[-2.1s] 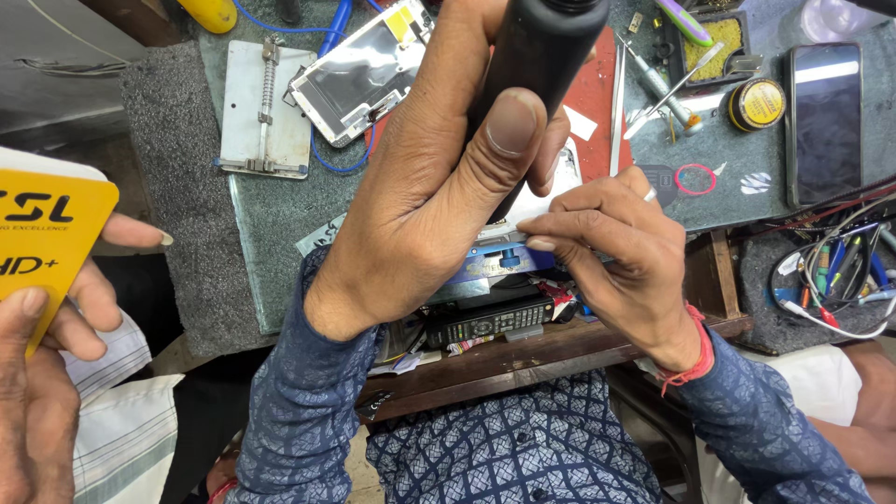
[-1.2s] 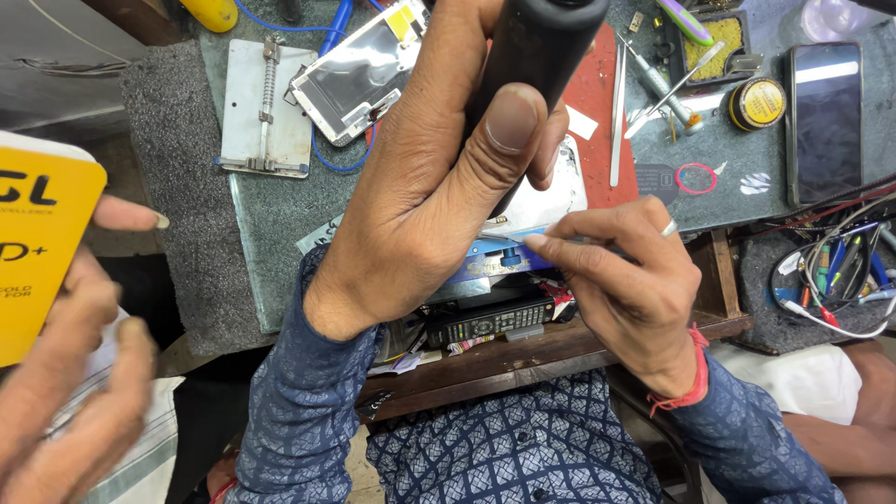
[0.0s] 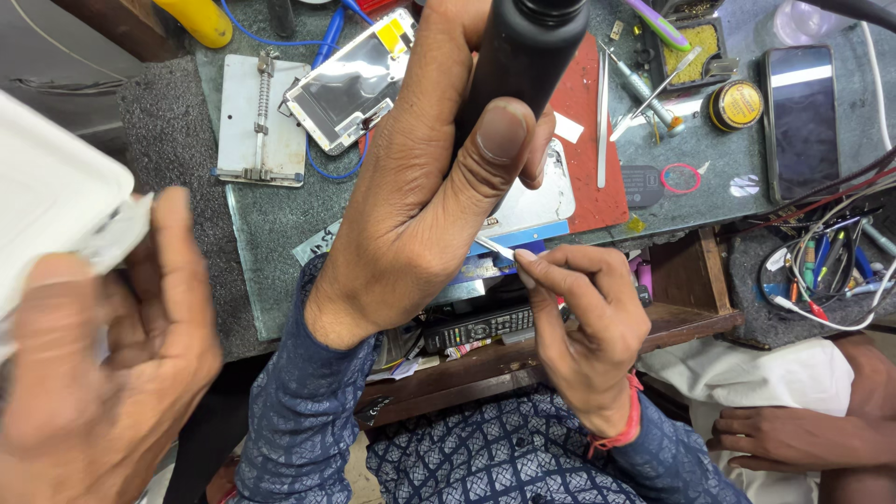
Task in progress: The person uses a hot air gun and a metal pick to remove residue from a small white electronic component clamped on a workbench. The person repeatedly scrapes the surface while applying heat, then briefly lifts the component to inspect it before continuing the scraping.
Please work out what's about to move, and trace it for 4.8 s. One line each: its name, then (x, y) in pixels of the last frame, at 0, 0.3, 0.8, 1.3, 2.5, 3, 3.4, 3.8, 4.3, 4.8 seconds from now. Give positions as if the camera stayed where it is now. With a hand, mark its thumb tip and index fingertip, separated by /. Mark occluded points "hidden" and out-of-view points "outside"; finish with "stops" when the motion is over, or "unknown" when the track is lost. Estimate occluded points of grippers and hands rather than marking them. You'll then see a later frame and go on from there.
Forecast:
thin metal scraping pick: (508, 253) (508, 248) (509, 254) (507, 244) (505, 247) (518, 259) (524, 262) (515, 263) (516, 261) (507, 268)
left hand: (474, 147)/(517, 80) (481, 146)/(518, 83) (472, 154)/(516, 83) (474, 147)/(524, 70) (478, 135)/(510, 56) (468, 144)/(500, 65) (474, 143)/(502, 76) (471, 151)/(505, 59) (474, 148)/(497, 79) (476, 147)/(504, 62)
right hand: (526, 270)/(526, 250) (530, 264)/(528, 248) (524, 267)/(529, 253) (523, 262)/(523, 242) (514, 264)/(519, 250) (534, 269)/(545, 244) (539, 279)/(545, 271) (535, 277)/(524, 288) (535, 276)/(521, 278) (519, 278)/(507, 287)

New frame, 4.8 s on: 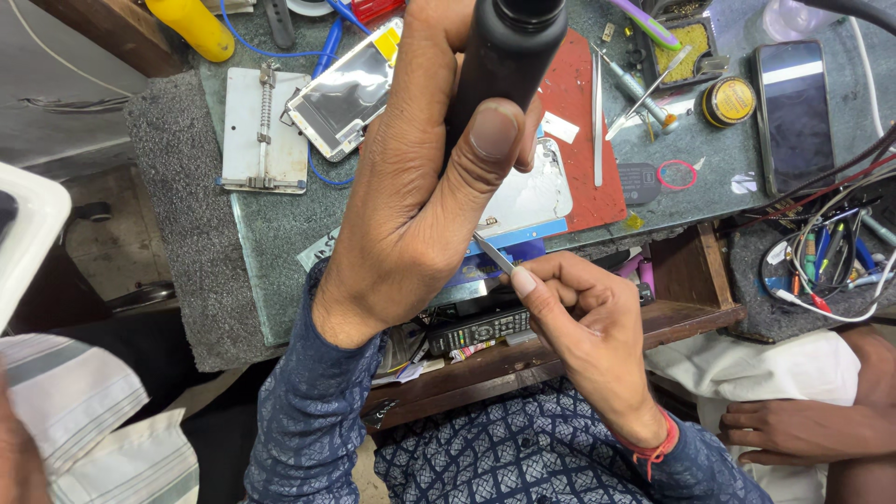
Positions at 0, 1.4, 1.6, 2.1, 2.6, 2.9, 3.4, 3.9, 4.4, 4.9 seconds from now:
black hot air gun: (508, 63) (505, 66) (502, 63) (505, 63) (501, 64) (503, 63) (530, 49) (523, 50) (497, 46) (493, 44)
thin metal scraping pick: (508, 267) (498, 282) (502, 280) (502, 278) (513, 275) (502, 277) (514, 265) (505, 269) (489, 255) (500, 265)
left hand: (472, 145)/(498, 64) (470, 145)/(502, 81) (466, 144)/(498, 90) (466, 147)/(496, 78) (467, 148)/(497, 78) (470, 149)/(500, 86) (501, 128)/(523, 65) (488, 124)/(520, 70) (471, 122)/(504, 69) (467, 127)/(497, 68)
right hand: (521, 277)/(509, 287) (512, 297)/(498, 272) (525, 290)/(503, 270) (517, 293)/(504, 264) (530, 294)/(523, 267) (512, 300)/(505, 265) (533, 292)/(535, 262) (534, 304)/(520, 269) (510, 288)/(503, 253) (504, 280)/(513, 253)

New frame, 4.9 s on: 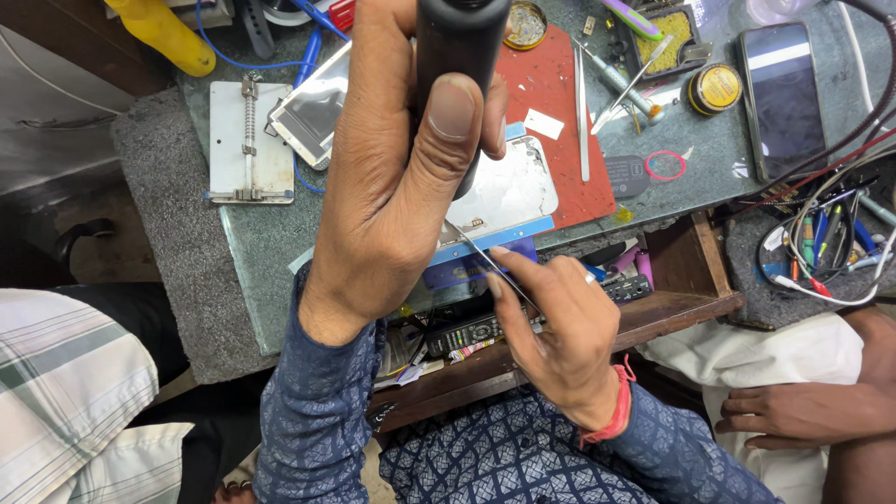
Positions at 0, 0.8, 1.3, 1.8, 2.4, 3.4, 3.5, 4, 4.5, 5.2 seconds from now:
black hot air gun: (458, 49) (452, 50) (457, 52) (460, 56) (462, 58) (481, 65) stops
thin metal scraping pick: (491, 265) (479, 258) (476, 257) (492, 261) (496, 261) (511, 261) (511, 260) (517, 259) (513, 268) (513, 266)
left hand: (434, 133)/(467, 72) (425, 127)/(462, 64) (432, 126)/(464, 74) (438, 133)/(469, 74) (432, 135)/(471, 74) (453, 141)/(482, 95) (454, 140)/(482, 96) (450, 143)/(482, 87) (446, 148)/(483, 79) (451, 150)/(484, 93)
right hand: (496, 280)/(503, 253) (486, 272)/(487, 257) (479, 274)/(488, 265) (496, 273)/(504, 262) (504, 277)/(513, 264) (520, 277)/(532, 262) (520, 276)/(532, 261) (524, 274)/(536, 259) (537, 276)/(532, 263) (538, 273)/(524, 262)

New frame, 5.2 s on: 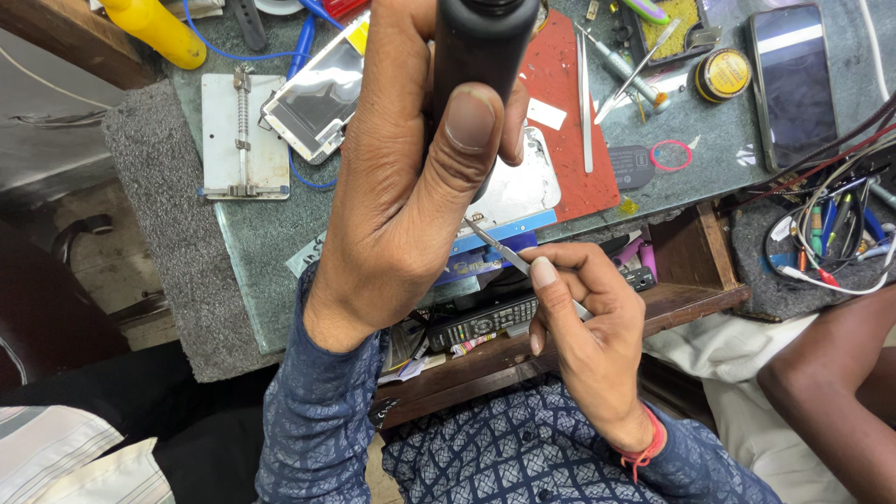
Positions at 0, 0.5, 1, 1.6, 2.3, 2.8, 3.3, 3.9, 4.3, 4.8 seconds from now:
black hot air gun: (480, 57) (485, 58) (482, 60) (525, 0) outside outside outside outside outside outside
thin metal scraping pick: (515, 260) (514, 261) (515, 260) (576, 202) (568, 203) (562, 192) (572, 189) (559, 183) (561, 181) (556, 173)
left hand: (451, 144)/(485, 83) (453, 143)/(490, 86) (460, 144)/(492, 93) (510, 42)/(529, 12) (518, 21)/outside (526, 20)/outside (525, 14)/outside (521, 16)/outside (503, 28)/outside (507, 31)/outside
right hand: (541, 268)/(527, 256) (539, 267)/(524, 262) (541, 265)/(525, 260) (591, 212)/(585, 195) (586, 214)/(580, 193) (585, 197)/(567, 192) (593, 192)/(576, 188) (580, 188)/(574, 191) (584, 185)/(577, 188) (575, 177)/(575, 181)

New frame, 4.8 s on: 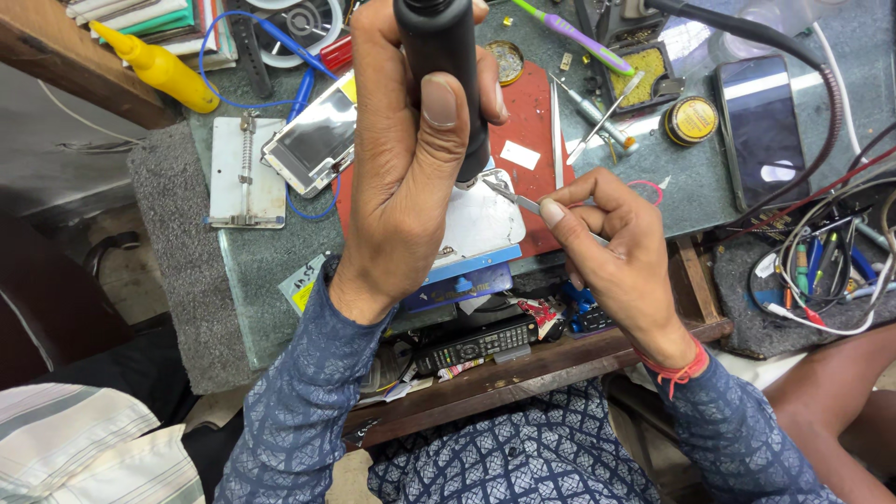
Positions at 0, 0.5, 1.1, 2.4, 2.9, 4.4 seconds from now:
right hand: (550, 212)/(552, 214) (556, 203)/(555, 210) (557, 202)/(556, 209) (551, 204)/(554, 210) (549, 192)/(545, 202) (558, 198)/(558, 203)

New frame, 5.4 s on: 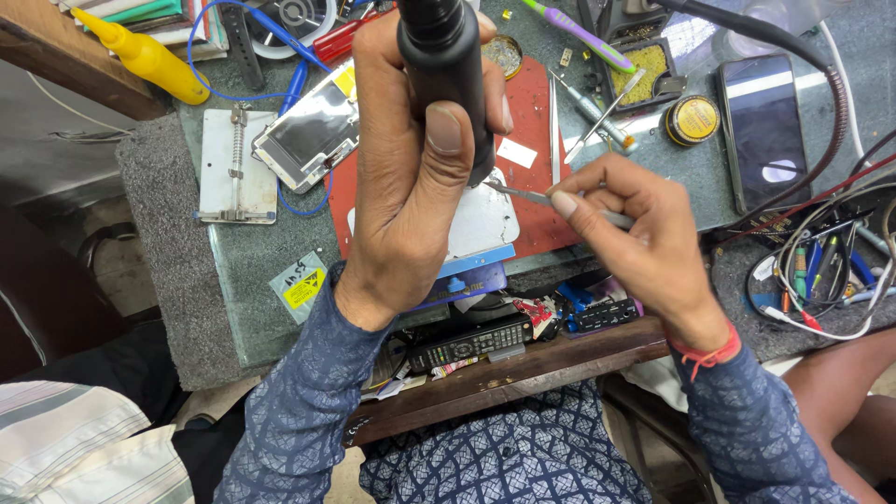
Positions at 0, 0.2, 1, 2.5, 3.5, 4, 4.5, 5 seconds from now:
left hand: (445, 119)/(459, 58) (448, 127)/(464, 58) (439, 121)/(446, 54) (454, 131)/(472, 63) (441, 139)/(462, 65) (437, 136)/(459, 60) (450, 137)/(469, 71) (460, 132)/(474, 70)
right hand: (560, 204)/(563, 202) (555, 210)/(555, 208) (556, 188)/(549, 183) (564, 199)/(548, 187) (557, 195)/(541, 189) (568, 206)/(554, 197) (575, 203)/(560, 199) (563, 200)/(546, 204)

